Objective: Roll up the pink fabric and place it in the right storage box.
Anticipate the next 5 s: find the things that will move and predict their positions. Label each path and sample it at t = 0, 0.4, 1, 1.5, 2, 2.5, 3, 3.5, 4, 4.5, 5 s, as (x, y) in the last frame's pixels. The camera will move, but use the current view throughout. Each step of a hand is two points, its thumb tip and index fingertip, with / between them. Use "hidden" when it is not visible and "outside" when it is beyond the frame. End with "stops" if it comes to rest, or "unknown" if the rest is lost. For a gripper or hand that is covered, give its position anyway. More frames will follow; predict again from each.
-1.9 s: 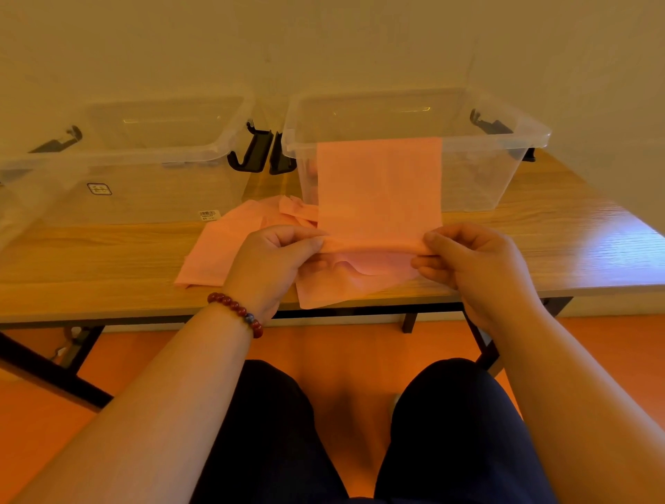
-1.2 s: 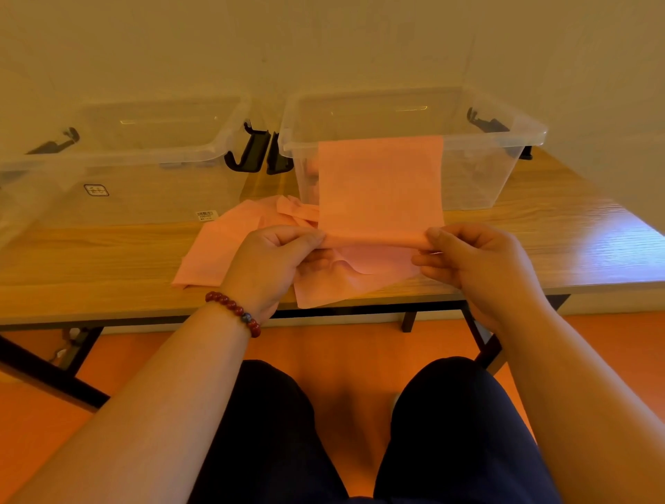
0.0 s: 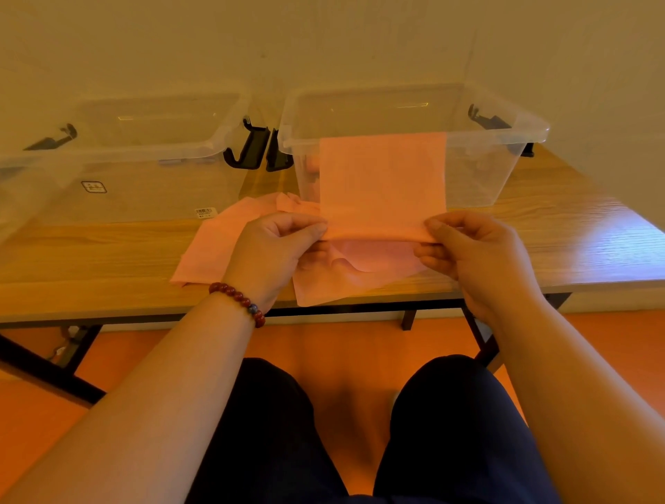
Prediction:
right hand: (431, 220)/(426, 217) (427, 220)/(422, 224) (422, 228)/(418, 224) (427, 216)/(424, 214) (420, 221)/(414, 225) (416, 227)/(414, 224) (423, 225)/(417, 219) (423, 222)/(418, 225) (416, 229)/(415, 221) (421, 220)/(417, 215) (421, 222)/(413, 224)

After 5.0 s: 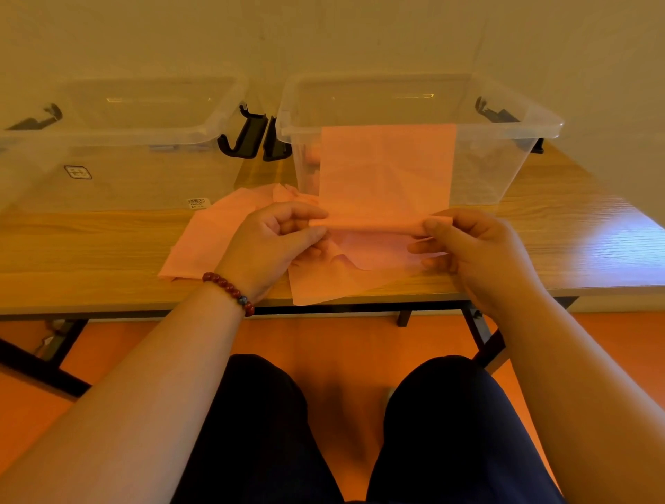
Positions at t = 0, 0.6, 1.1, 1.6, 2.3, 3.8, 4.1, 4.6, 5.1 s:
left hand: (321, 225)/(328, 215) (327, 222)/(338, 212) (321, 218)/(335, 219) (323, 216)/(334, 221) (328, 221)/(337, 220) stops
right hand: (426, 218)/(418, 220) (423, 223)/(419, 223) (425, 222)/(422, 218) (424, 223)/(418, 226) (418, 229)/(416, 225) (412, 233)/(414, 213) (418, 223)/(413, 224) (414, 223)/(412, 221) (409, 231)/(411, 221)

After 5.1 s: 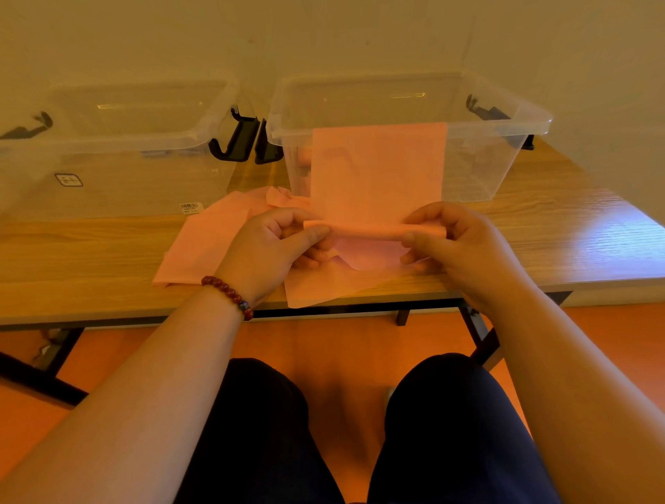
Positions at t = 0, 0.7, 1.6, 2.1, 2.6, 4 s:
left hand: (325, 227)/(331, 226) (327, 231)/(331, 219) (337, 238)/(338, 216) (329, 228)/(336, 223) stops

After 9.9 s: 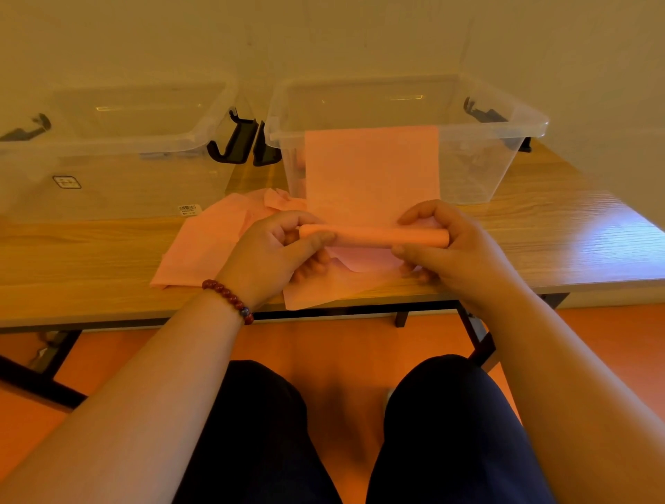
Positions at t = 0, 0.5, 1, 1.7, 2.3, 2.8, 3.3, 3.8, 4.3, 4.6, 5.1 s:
left hand: (328, 230)/(332, 230) (329, 231)/(331, 227) (328, 228)/(339, 220) (325, 228)/(330, 226) (324, 229)/(325, 224) (320, 205)/(324, 190) (324, 209)/(323, 193) (327, 216)/(327, 198) (334, 228)/(324, 193) (326, 218)/(323, 190) (317, 217)/(313, 177)
right hand: (392, 242)/(398, 224) (393, 243)/(398, 223) (390, 246)/(394, 222) (390, 242)/(402, 214) (399, 229)/(406, 225) (403, 202)/(408, 205) (397, 206)/(400, 204) (399, 210)/(408, 191) (408, 206)/(414, 208) (410, 207)/(414, 201) (399, 216)/(409, 194)

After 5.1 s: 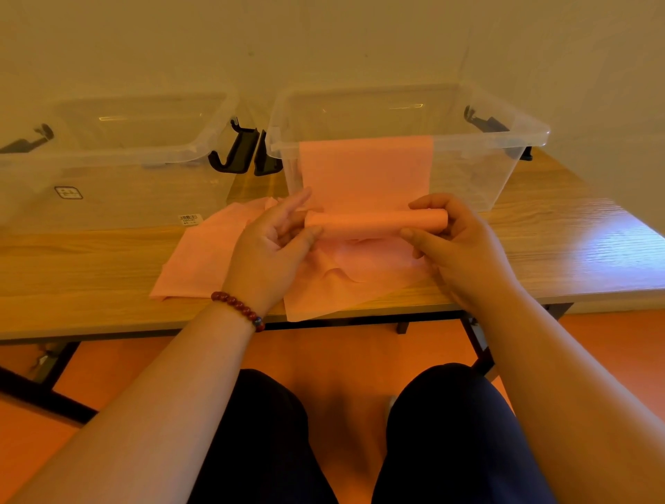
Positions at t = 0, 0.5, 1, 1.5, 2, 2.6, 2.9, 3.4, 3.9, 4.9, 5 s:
left hand: (318, 228)/(314, 188) (316, 224)/(316, 200) (319, 222)/(320, 213) (317, 218)/(316, 201) (316, 221)/(319, 216) (320, 221)/(317, 207) (326, 234)/(319, 204) (321, 223)/(310, 199) (318, 227)/(318, 209) (313, 221)/(313, 202) (312, 221)/(312, 205)
right hand: (401, 226)/(411, 204) (405, 224)/(412, 196) (400, 228)/(412, 197) (410, 214)/(417, 197) (399, 232)/(408, 210) (404, 229)/(411, 197) (414, 219)/(412, 209) (410, 220)/(413, 209) (403, 233)/(414, 201) (402, 223)/(409, 195) (404, 218)/(408, 199)

